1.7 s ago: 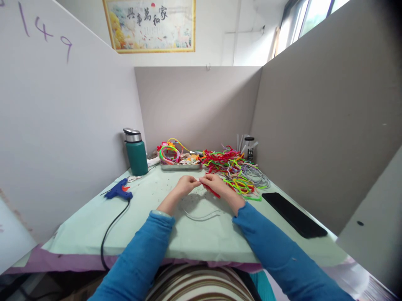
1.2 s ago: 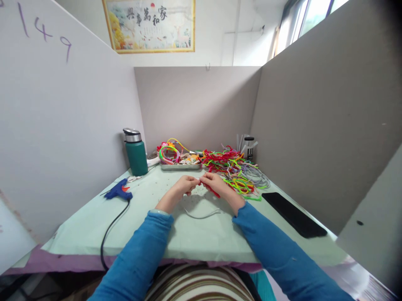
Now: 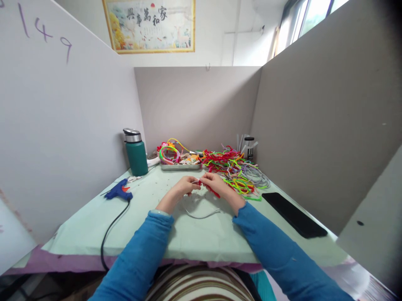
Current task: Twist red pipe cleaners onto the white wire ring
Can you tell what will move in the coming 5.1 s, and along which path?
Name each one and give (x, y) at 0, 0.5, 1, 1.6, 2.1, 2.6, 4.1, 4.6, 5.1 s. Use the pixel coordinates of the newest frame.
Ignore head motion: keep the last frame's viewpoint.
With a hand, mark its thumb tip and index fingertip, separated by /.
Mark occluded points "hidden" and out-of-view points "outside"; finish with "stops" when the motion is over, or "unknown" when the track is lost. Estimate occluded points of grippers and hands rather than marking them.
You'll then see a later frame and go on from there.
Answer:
left hand: (203, 187)/(201, 186) (201, 187)/(201, 186) (202, 183)/(200, 187) stops

